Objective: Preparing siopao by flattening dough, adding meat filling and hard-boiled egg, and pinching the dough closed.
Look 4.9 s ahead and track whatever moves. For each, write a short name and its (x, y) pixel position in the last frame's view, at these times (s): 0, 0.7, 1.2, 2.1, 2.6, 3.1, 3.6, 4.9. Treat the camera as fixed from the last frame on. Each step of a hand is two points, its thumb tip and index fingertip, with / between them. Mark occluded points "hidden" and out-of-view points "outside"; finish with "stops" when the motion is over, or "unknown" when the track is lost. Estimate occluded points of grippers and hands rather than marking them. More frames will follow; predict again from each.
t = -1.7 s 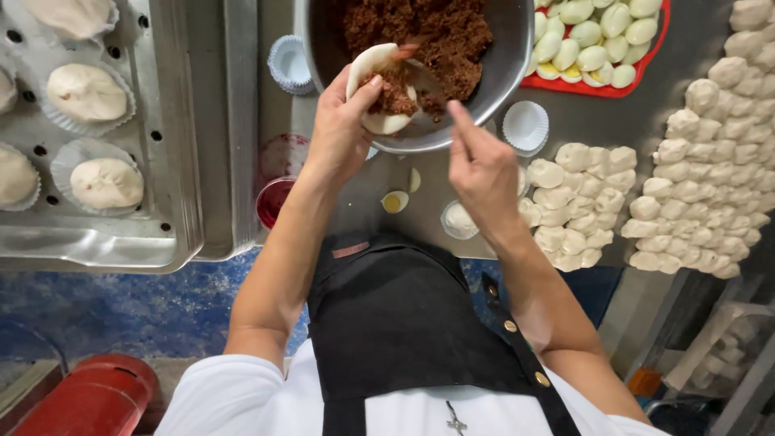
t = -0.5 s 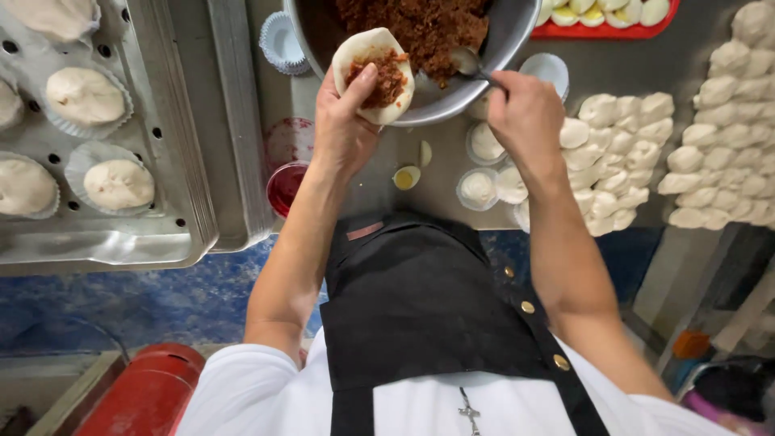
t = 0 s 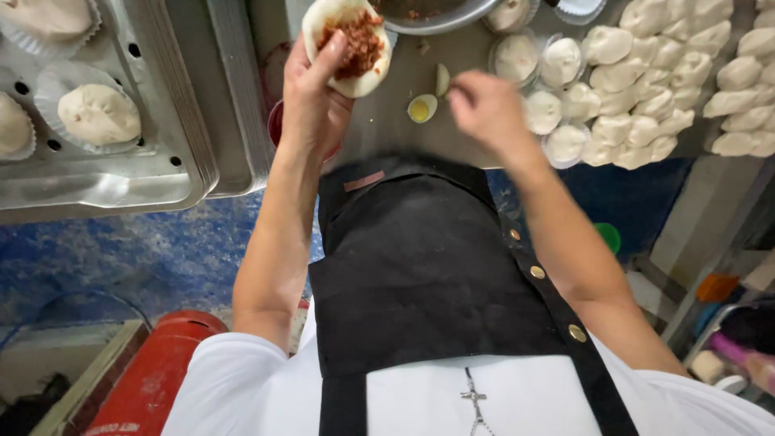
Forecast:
white siopao dough with filling: (348, 45) (402, 130) (413, 132) (426, 90) (440, 81) (455, 91) (459, 103) (465, 94)
cut boiled egg with yolk: (421, 109) (433, 136) (423, 147) (436, 125) (469, 112) (480, 118) (479, 112) hidden
left hand: (337, 40)/(344, 14) (408, 130)/(412, 112) (404, 124)/(420, 107) (421, 100)/(426, 55) (444, 101)/(432, 49) (458, 112)/(456, 62) (466, 111)/(473, 76) (454, 96)/(471, 49)
right hand: (457, 86)/(455, 76) (432, 130)/(435, 118) (430, 143)/(432, 118) (495, 122)/(495, 109) (479, 117)/(484, 87) (498, 112)/(500, 86) (490, 112)/(502, 106) (464, 112)/(478, 88)

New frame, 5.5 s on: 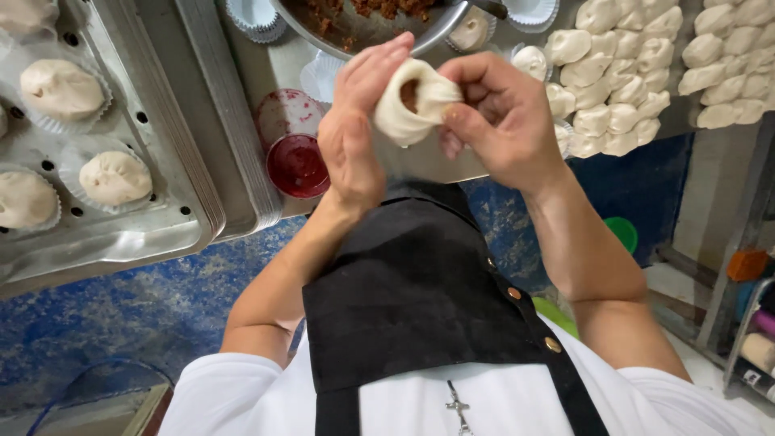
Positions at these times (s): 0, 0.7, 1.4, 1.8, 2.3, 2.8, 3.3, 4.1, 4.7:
white siopao dough with filling: (413, 102) (410, 113) (414, 90) (411, 94) (423, 108) (493, 104) (527, 19) outside outside
white dough piece: (568, 47) (568, 47) (568, 47) (568, 47) (568, 47) (568, 47) (568, 47) (567, 55) (509, 101)
white paper liner: (532, 11) (532, 11) (532, 11) (532, 11) (532, 11) (532, 11) (537, 13) outside outside
left hand: (361, 113)/(401, 55) (376, 65)/(427, 73) (360, 50)/(432, 62) (369, 58)/(428, 70) (401, 81)/(429, 57) (475, 74)/(475, 51) (501, 29)/(489, 29) (510, 19)/(513, 15) outside
right hand: (439, 110)/(443, 90) (433, 123)/(440, 97) (438, 102)/(447, 79) (430, 107)/(438, 92) (439, 116)/(443, 103) (490, 126)/(499, 70) (537, 32)/outside (587, 41)/(611, 25) (512, 48)/outside

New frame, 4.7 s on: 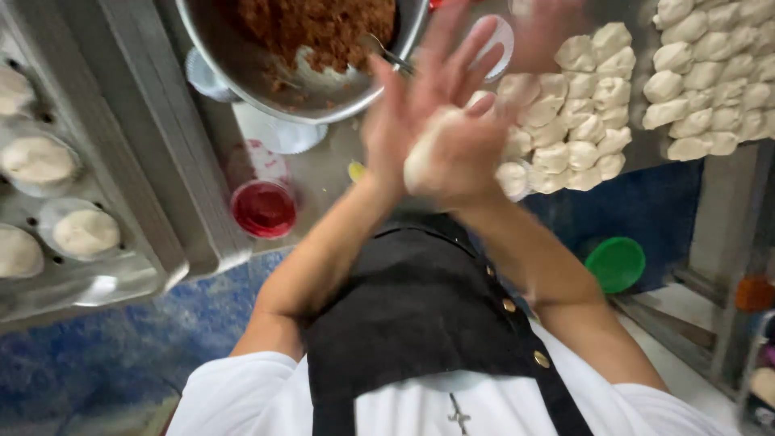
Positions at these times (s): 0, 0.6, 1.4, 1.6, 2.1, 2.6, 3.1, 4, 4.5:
metal spoon: (387, 53) (377, 44) (364, 31) (351, 44) (317, 77) (311, 43) (321, 46) (322, 47) (338, 42)
white dough piece: (430, 151) (329, 153) (333, 173) (304, 152) (269, 136) (307, 101) (319, 88) (306, 73) (303, 84)
left hand: (363, 65)/(445, 21) (209, 94)/(316, 33) (296, 167)/(311, 172) (275, 149)/(284, 141) (234, 135)/(238, 124) (246, 92)/(270, 89) (249, 72)/(281, 62) (248, 56)/(262, 31) (265, 67)/(273, 50)
right hand: (374, 130)/(404, 60) (324, 162)/(347, 53) (387, 52)/(390, 38) (372, 61)/(366, 47) (348, 87)/(338, 81) (334, 72)/(319, 54) (347, 90)/(336, 58) (353, 101)/(341, 63) (367, 88)/(356, 60)

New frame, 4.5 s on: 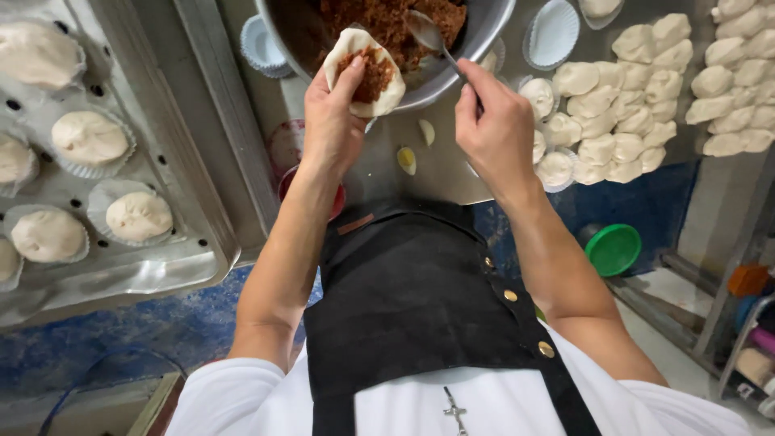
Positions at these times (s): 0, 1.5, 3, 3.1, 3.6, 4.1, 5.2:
metal spoon: (436, 41) hidden (434, 84) stops
boiled egg wedge: (426, 131) (426, 152) (440, 118) (445, 121) (441, 174) hidden (421, 158)
white dough piece: (364, 74) (397, 169) (398, 160) (400, 166) (428, 203) (422, 203) (422, 176)
left hand: (357, 60)/(363, 42) (384, 162)/(404, 150) (401, 181)/(399, 135) (403, 185)/(405, 141) (424, 224)/(431, 176) (428, 205)/(437, 176) (386, 178)/(406, 146)
right hand: (465, 91)/(459, 63) (437, 171)/(434, 148) (432, 192)/(438, 185) (430, 196)/(436, 183) (453, 217)/(460, 190) (437, 209)/(440, 194) (436, 187)/(443, 182)

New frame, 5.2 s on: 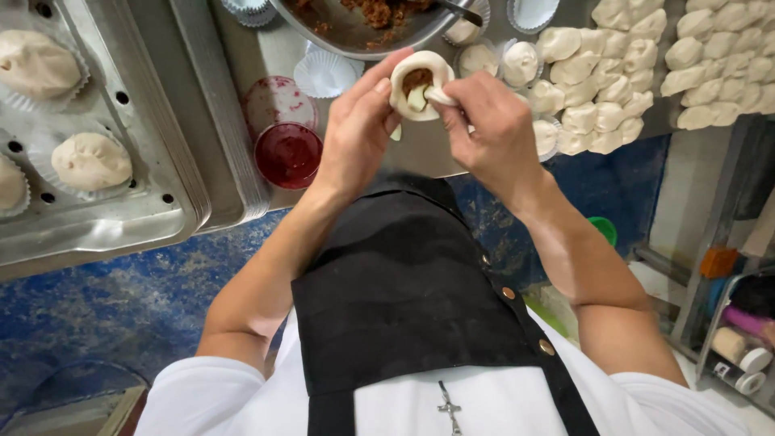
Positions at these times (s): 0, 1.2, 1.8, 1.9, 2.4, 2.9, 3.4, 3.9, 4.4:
white dough piece: (423, 86) (437, 109) (439, 92) (439, 95) (441, 102) (426, 111) (540, 14) (510, 22) outside
white dough piece: (671, 1) (671, 1) (671, 1) (671, 1) (671, 1) (671, 1) (671, 1) (671, 1) (659, 23)
white dough piece: hidden hidden hidden hidden hidden hidden hidden (686, 2) (685, 28)
white paper liner: (532, 12) (532, 12) (532, 12) (532, 12) (532, 12) (532, 12) (532, 12) (501, 18) outside
left hand: (382, 85)/(406, 54) (416, 81)/(459, 78) (417, 64)/(453, 65) (420, 66)/(456, 70) (426, 62)/(467, 56) (399, 76)/(444, 84) (484, 49)/(485, 35) outside outside
right hand: (438, 101)/(446, 91) (455, 124)/(466, 98) (461, 98)/(474, 81) (460, 101)/(470, 84) (456, 106)/(467, 94) (451, 125)/(460, 101) (531, 32)/outside (522, 22)/outside outside

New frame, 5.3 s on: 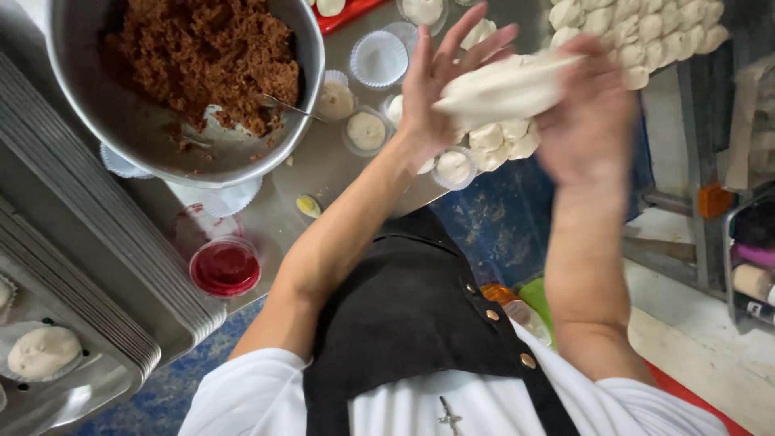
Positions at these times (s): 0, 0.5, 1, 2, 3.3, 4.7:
metal spoon: (288, 107) (288, 107) (278, 103) (258, 95) (237, 117) (265, 114)
white dough piece: (496, 91) (376, 159) (297, 208) (292, 198) (237, 127) (244, 145)
white dough piece: (551, 70) (501, 70) stops
left hand: (418, 31)/(482, 9) (303, 114)/(381, 61) (218, 147)/(277, 77) (290, 200)/(297, 186) (223, 124)/(224, 102) (232, 139)/(232, 115)
right hand: (566, 75)/(567, 55) (412, 64)/(398, 23) (320, 208)/(312, 140) (300, 97)/(299, 94) (305, 157)/(284, 131) (323, 149)/(301, 124)

